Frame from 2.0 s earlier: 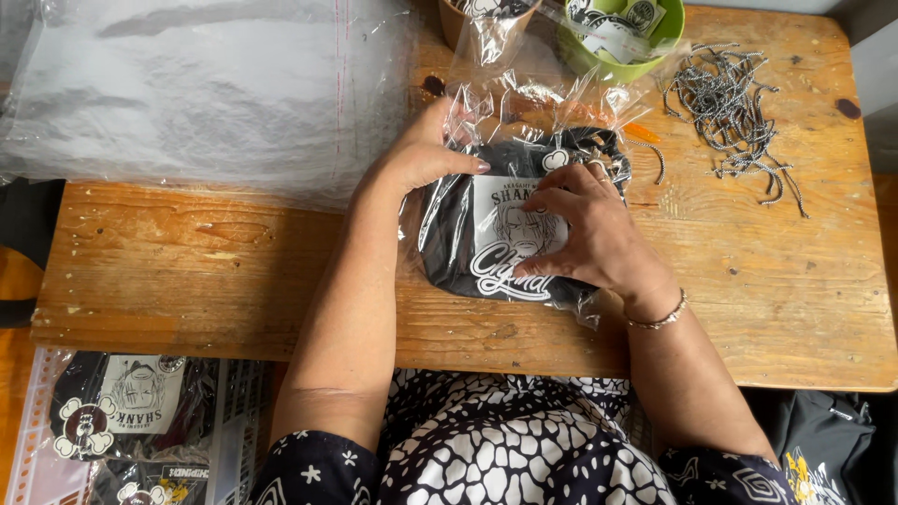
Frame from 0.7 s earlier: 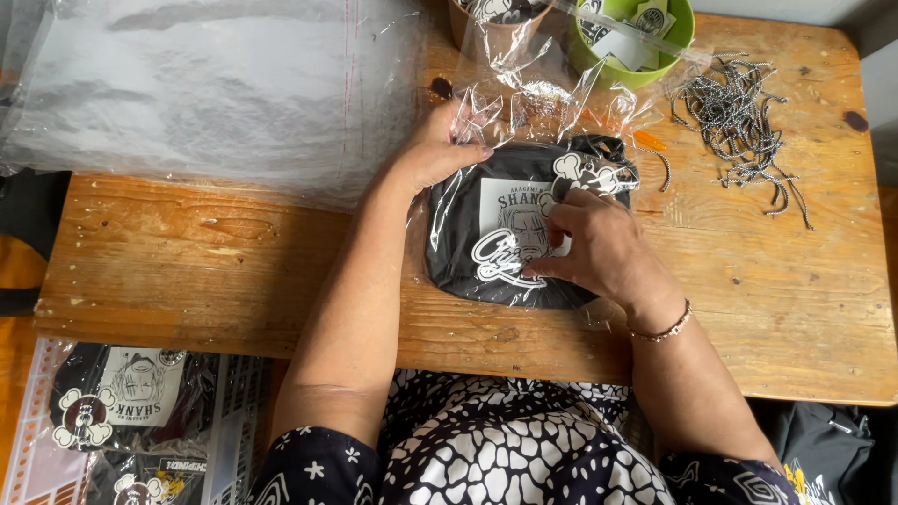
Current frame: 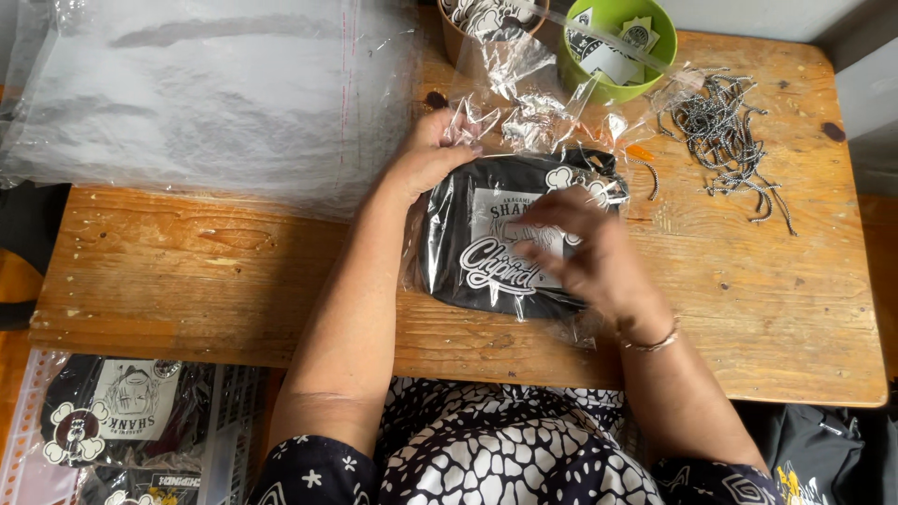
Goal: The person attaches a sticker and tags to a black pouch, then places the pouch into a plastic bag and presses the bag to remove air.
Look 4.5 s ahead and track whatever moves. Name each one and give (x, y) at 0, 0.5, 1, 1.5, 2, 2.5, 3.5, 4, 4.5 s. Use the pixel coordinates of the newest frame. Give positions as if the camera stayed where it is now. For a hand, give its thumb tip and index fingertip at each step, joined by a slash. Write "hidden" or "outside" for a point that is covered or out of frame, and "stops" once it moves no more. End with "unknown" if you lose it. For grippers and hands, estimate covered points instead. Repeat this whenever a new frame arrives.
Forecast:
black pouch with printed label: (516, 234) (527, 239) (526, 239) (528, 242) (520, 239) (521, 251) (532, 257) (527, 243) (523, 242)
clear plastic bag: (525, 188) (539, 186) (540, 186) (541, 189) (537, 186) (537, 198) (554, 192) (541, 184) (534, 189)
left hand: (481, 151)/(477, 129) (490, 159)/(482, 133) (481, 138)/(479, 124) (490, 121)/(485, 120) (486, 147)/(473, 132) (502, 158)/(482, 134) (472, 98)/(464, 109) (474, 127)/(450, 125) (486, 142)/(476, 121)
right hand: (513, 249)/(511, 223) (626, 151)/(633, 136) (650, 149)/(651, 144) (634, 137)/(628, 157) (629, 138)/(625, 144) (605, 172)/(601, 166) (765, 102)/(653, 126) (683, 121)/(661, 141) (602, 178)/(612, 170)

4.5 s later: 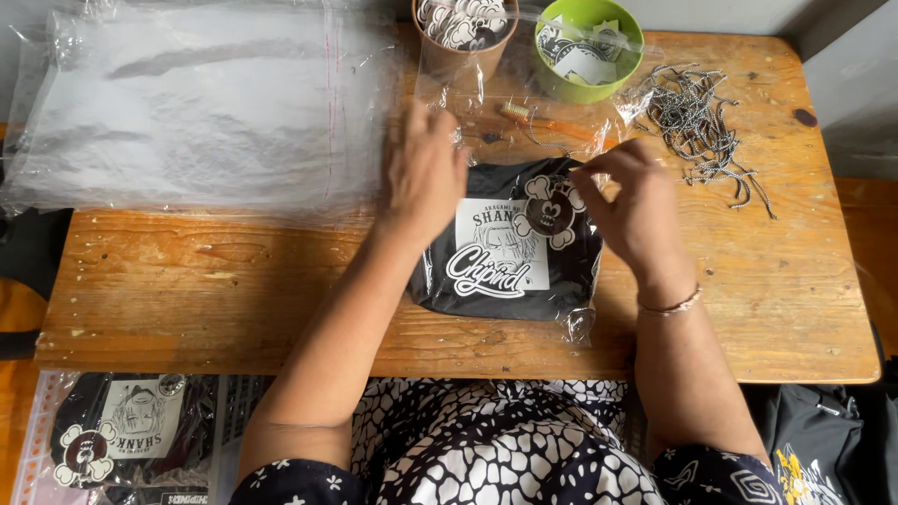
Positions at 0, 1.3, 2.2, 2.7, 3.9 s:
black pouch with printed label: (505, 241) (506, 237) (497, 249) (498, 248) (496, 258)
left hand: (462, 148)/(451, 129) (609, 224)/(551, 177) (590, 245)/(565, 189) (600, 257)/(582, 196) (548, 175)/(547, 170)
right hand: (575, 174)/(584, 166) (591, 132)/(591, 147) (586, 142)/(590, 150) (635, 117)/(620, 121) (580, 180)/(590, 178)

